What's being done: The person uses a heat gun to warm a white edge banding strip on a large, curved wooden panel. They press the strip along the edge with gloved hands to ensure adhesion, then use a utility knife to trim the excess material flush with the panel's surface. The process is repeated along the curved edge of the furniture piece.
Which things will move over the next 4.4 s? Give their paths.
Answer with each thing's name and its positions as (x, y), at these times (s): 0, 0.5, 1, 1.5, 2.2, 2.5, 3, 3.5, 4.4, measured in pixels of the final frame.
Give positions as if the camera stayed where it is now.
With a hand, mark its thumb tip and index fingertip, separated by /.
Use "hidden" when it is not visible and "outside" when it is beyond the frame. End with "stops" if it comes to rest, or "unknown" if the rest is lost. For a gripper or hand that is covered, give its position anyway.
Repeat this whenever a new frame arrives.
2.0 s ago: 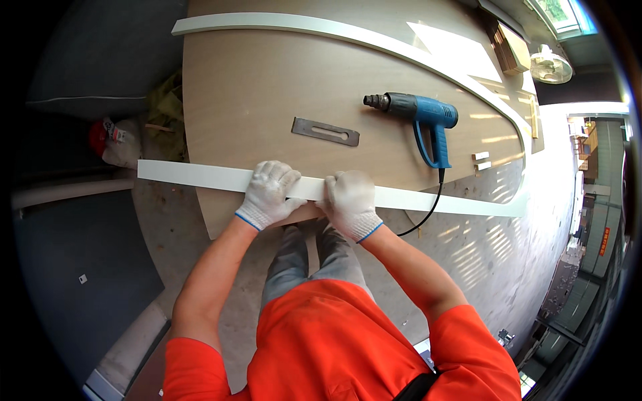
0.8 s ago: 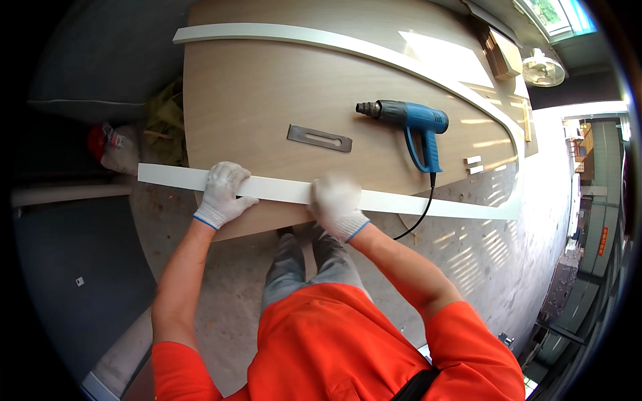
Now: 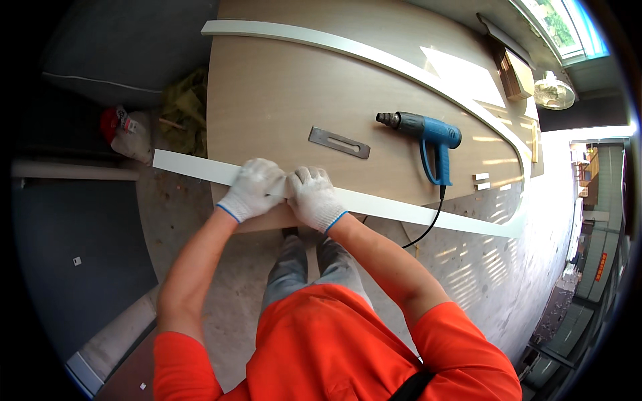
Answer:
white U-shaped wooden panel: (309, 192) (314, 192) (312, 194) (319, 195) (353, 205) (351, 204) (343, 202) (334, 200) (321, 196)
flat slotted metal blade: (339, 142) (339, 142) (339, 142) (339, 142) (339, 142) (331, 143) (381, 193) (358, 198) (335, 192)
left hand: (279, 198)/(281, 176) (288, 201)/(296, 178) (290, 201)/(293, 178) (289, 198)/(292, 178) (345, 215)/(344, 191) (334, 212)/(324, 187) (326, 211)/(311, 184) (321, 208)/(296, 180) (320, 207)/(298, 180)
right hand: (291, 199)/(292, 180) (300, 204)/(305, 185) (307, 206)/(311, 184) (307, 200)/(311, 190) (361, 188)/(369, 175) (338, 154)/(344, 145) (381, 203)/(373, 179) (361, 209)/(357, 188) (339, 202)/(335, 181)

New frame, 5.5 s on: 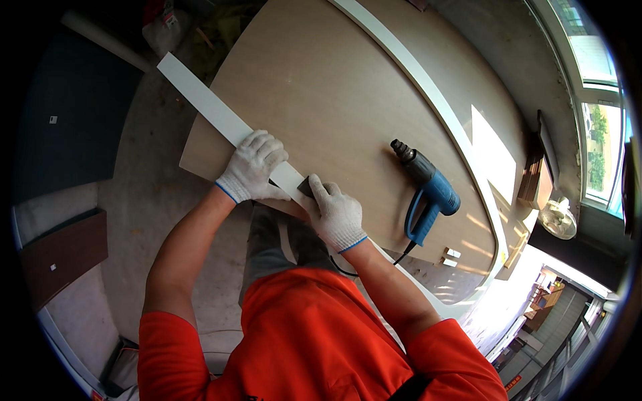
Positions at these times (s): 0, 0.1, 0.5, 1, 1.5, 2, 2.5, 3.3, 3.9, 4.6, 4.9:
white U-shaped wooden panel: (292, 183) (292, 183) (290, 181) (298, 189) (329, 218) (341, 227) (338, 218) (359, 240) (435, 291) (564, 194) (542, 162)
blue heat gun: (434, 186) (434, 186) (434, 186) (434, 186) (434, 186) (434, 186) (434, 186) (421, 174) (458, 371) (524, 321) (524, 292)
flat slotted metal blade: (308, 188) (308, 188) (305, 186) (345, 176) (420, 282) (367, 242) (375, 195) (377, 183) stops
left hand: (288, 193)/(282, 156) (289, 193)/(283, 157) (288, 194)/(282, 156) (342, 258)/(342, 212) (276, 182)/(267, 133) (316, 242)/(345, 212) (315, 231)/(340, 198) (355, 239)/(365, 234) (416, 284)/(439, 277) (571, 163)/(592, 161) (558, 102)/(587, 118)
right hand: (306, 201)/(314, 176) (304, 200)/(312, 175) (304, 198)/(310, 173) (338, 182)/(354, 164) (408, 280)/(417, 276) (360, 251)/(373, 239) (373, 207)/(378, 198) (407, 216)/(404, 211) (446, 351)/(449, 351) (515, 308)/(514, 303) (517, 283)/(515, 279)

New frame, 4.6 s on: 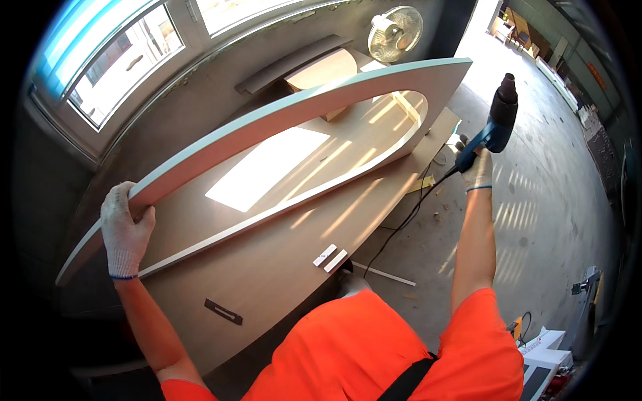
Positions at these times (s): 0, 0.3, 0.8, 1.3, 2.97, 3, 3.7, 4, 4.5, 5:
white U-shaped wooden panel: (221, 142) (232, 140) (212, 139) (195, 144) hidden hidden hidden outside outside (152, 370)
blue heat gun: (500, 120) (466, 107) (450, 103) (475, 128) (411, 138) stops
left hand: (145, 211)/(132, 186) (134, 197)/(123, 178) (126, 180)/(123, 169) (105, 192)/(99, 167) unknown
right hand: (473, 140)/(469, 136) (448, 122)/(444, 124) (430, 118)/(426, 114) (455, 147)/(447, 143) (338, 373)/(307, 358) (331, 374)/(309, 364) outside (194, 356)/(220, 312) (209, 253)/(227, 235) (213, 258)/(225, 240)

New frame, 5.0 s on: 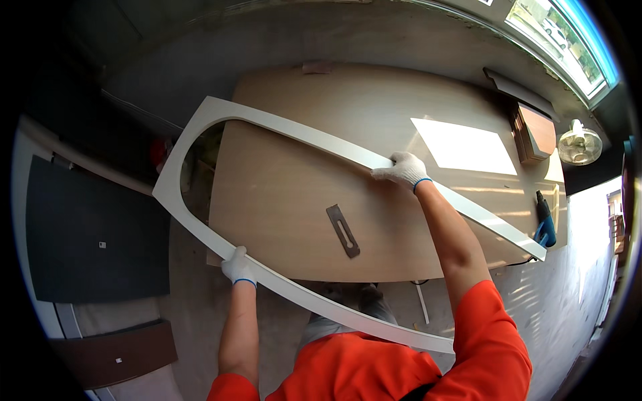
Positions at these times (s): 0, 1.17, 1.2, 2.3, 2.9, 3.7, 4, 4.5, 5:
white U-shaped wooden panel: (286, 289) (280, 260) (279, 259) (425, 292) (424, 286) (424, 286) (424, 286) (489, 287) (486, 287)
flat slotted metal blade: (343, 231) (343, 231) (343, 231) (343, 231) (343, 231) (343, 231) (317, 227) (522, 290) (497, 317)
left hand: (242, 247)/(235, 248) (215, 233)/(221, 237) (215, 230)/(222, 234) (353, 294)/(352, 299) (585, 339)/(593, 326) (482, 243)/(477, 236) (317, 224)/(304, 223) (505, 304)/(507, 297) (497, 313)/(488, 312)
right hand: (374, 175)/(392, 168) (373, 162)/(383, 149) (375, 163)/(385, 149) (437, 303)/(441, 291) (514, 283)/(514, 280) (505, 278)/(503, 275) (500, 296)/(498, 292) (510, 291)/(503, 288) (491, 325)/(486, 329)

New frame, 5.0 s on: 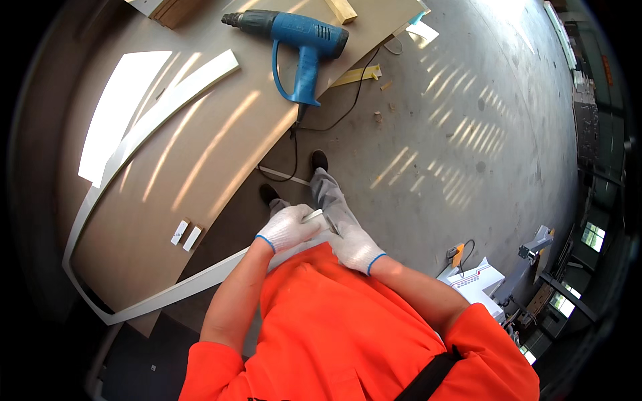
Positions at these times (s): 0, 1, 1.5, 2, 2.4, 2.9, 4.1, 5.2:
white U-shaped wooden panel: (181, 291) (161, 295) (160, 297) (155, 302) (153, 306) (169, 308) (203, 299) (193, 311)
blue heat gun: (299, 34) (299, 34) (299, 34) (299, 34) (299, 34) (299, 34) (309, 68) (279, 120)
flat slotted metal blade: (330, 223) (335, 222) (335, 218) (334, 213) (333, 209) (344, 201) hidden (305, 98)
left hand: (318, 226)/(312, 223) (332, 209)/(327, 219) (332, 207)/(325, 213) (332, 202)/(322, 211) (325, 194)/(322, 200) (315, 213)/(312, 206) (329, 209)/(326, 204) (319, 206)/(316, 204)
right hand: (332, 237)/(336, 237) (334, 234)/(340, 235) (336, 234)/(334, 220) (333, 228)/(329, 221) (328, 227)/(330, 235) (343, 215)/(352, 203) (350, 91)/(343, 80) (295, 89)/(305, 73)

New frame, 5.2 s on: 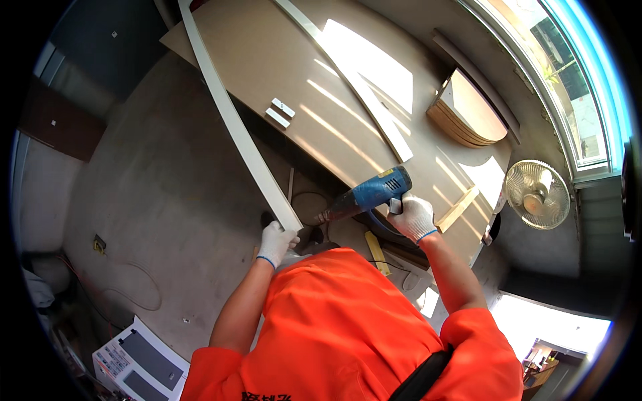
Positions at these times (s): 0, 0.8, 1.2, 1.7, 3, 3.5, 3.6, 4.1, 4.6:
white U-shaped wooden panel: (223, 102) (220, 93) (213, 93) (228, 110) (223, 95) (227, 106) (226, 108) (224, 99) (224, 91)
blue heat gun: (373, 192) (352, 201) (356, 194) (366, 187) (294, 87) (345, 165) (354, 178) (321, 128) (276, 63)
flat slotted metal blade: (395, 207) hidden hidden (390, 197) (317, 93) (371, 174) (379, 188) (347, 140) (295, 69)
left hand: (294, 230)/(294, 227) (340, 234)/(335, 201) (330, 211)/(324, 203) (280, 219)/(286, 222) (291, 225)/(295, 234) (287, 223)/(290, 231) (285, 223)/(289, 231) (290, 225)/(292, 234) (294, 228)/(295, 237)
right hand: (396, 201)/(404, 206) (358, 230)/(364, 226) (365, 221)/(373, 219) (389, 192)/(400, 199) (314, 102)/(326, 100) (369, 176)/(380, 175) (378, 187)/(389, 190) (345, 139)/(358, 140) (294, 78)/(305, 75)

